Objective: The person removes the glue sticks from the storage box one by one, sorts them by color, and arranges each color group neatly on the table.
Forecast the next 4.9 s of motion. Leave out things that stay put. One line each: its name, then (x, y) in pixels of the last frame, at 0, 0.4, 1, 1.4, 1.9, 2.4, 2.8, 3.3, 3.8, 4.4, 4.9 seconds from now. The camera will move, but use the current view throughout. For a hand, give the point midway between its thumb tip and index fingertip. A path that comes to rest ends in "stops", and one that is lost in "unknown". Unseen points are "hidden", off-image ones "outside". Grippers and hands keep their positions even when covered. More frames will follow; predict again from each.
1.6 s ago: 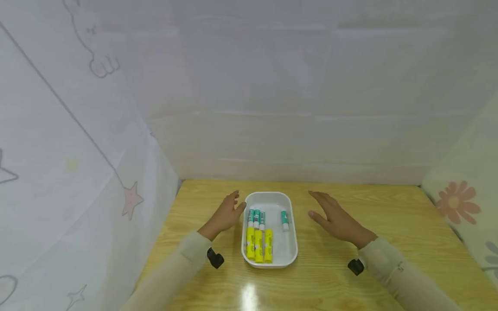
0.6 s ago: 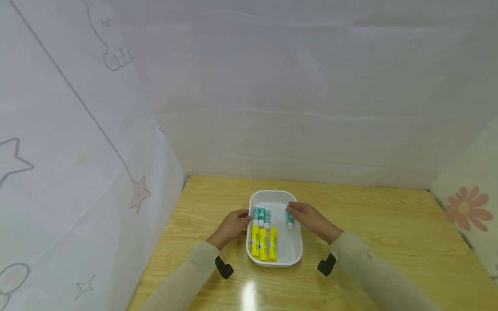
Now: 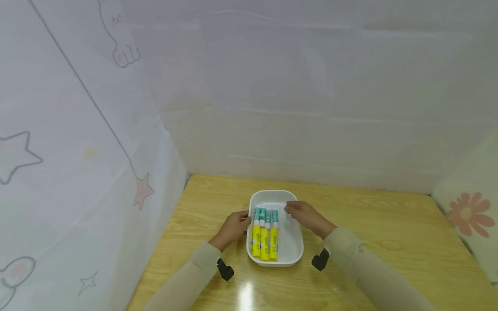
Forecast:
green and white glue stick: (275, 219) (275, 219) (275, 219) (273, 220) (272, 219) (273, 219) (273, 219) (272, 218) (271, 217) (273, 205) (282, 202)
right hand: (280, 207) (273, 209) (270, 213) (270, 214) (268, 217) (267, 215) (267, 216) (267, 216) (265, 213) (268, 202) (277, 199)

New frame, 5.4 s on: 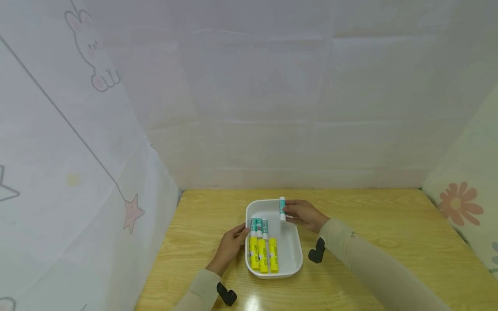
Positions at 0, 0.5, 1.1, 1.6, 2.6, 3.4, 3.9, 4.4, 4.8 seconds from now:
green and white glue stick: (282, 209) (286, 210) (303, 214) (304, 220) (306, 221) (310, 222) (324, 223) stops
right hand: (277, 207) (280, 206) (297, 208) (300, 216) (299, 219) (300, 218) (293, 206) (279, 201) (269, 208)

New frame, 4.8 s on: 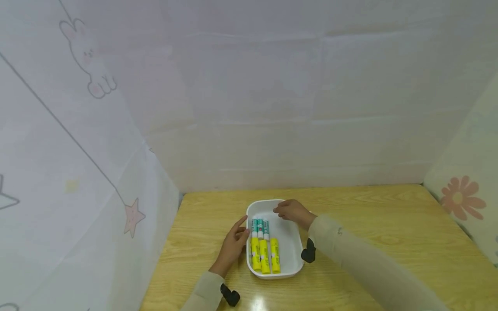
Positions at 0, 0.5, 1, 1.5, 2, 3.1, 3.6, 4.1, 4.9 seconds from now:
green and white glue stick: (266, 230) (266, 230) (266, 230) (266, 230) (266, 229) (267, 229) (266, 229) (266, 228) (289, 190)
right hand: (269, 208) (266, 214) (265, 216) (263, 224) (261, 226) (260, 225) (260, 225) (261, 222) (285, 188)

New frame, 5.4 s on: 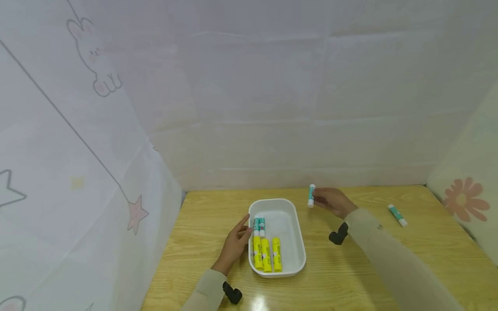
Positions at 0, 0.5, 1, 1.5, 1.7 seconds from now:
green and white glue stick: (311, 195) (314, 218) (312, 223) stops
right hand: (308, 192) (308, 214) stops

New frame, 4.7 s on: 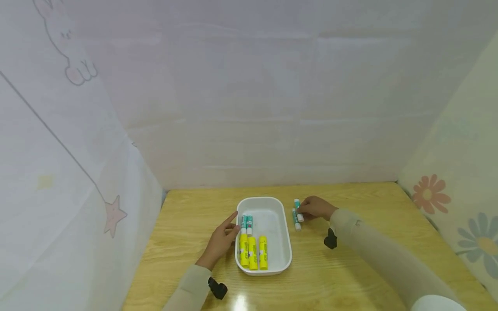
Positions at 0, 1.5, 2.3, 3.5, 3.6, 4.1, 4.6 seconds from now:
green and white glue stick: (299, 210) (301, 218) (294, 220) (288, 218) stops
right hand: (292, 211) (295, 219) (286, 220) (290, 213) (290, 210) (262, 211) (248, 215)

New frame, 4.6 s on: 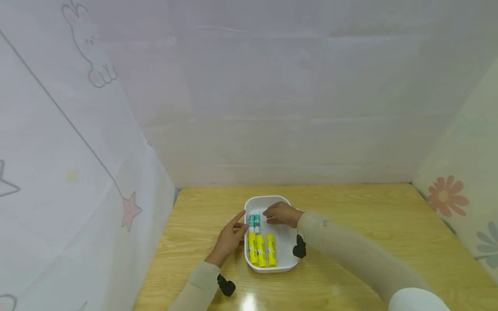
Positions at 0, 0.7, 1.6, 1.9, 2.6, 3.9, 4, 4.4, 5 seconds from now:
green and white glue stick: (258, 224) (258, 224) (256, 223) (257, 223) (259, 220) (308, 188) (309, 191) (308, 205) (307, 217)
right hand: (258, 214) (254, 219) (252, 220) (251, 220) (254, 217) (304, 186) (305, 188) (303, 202) (301, 215)

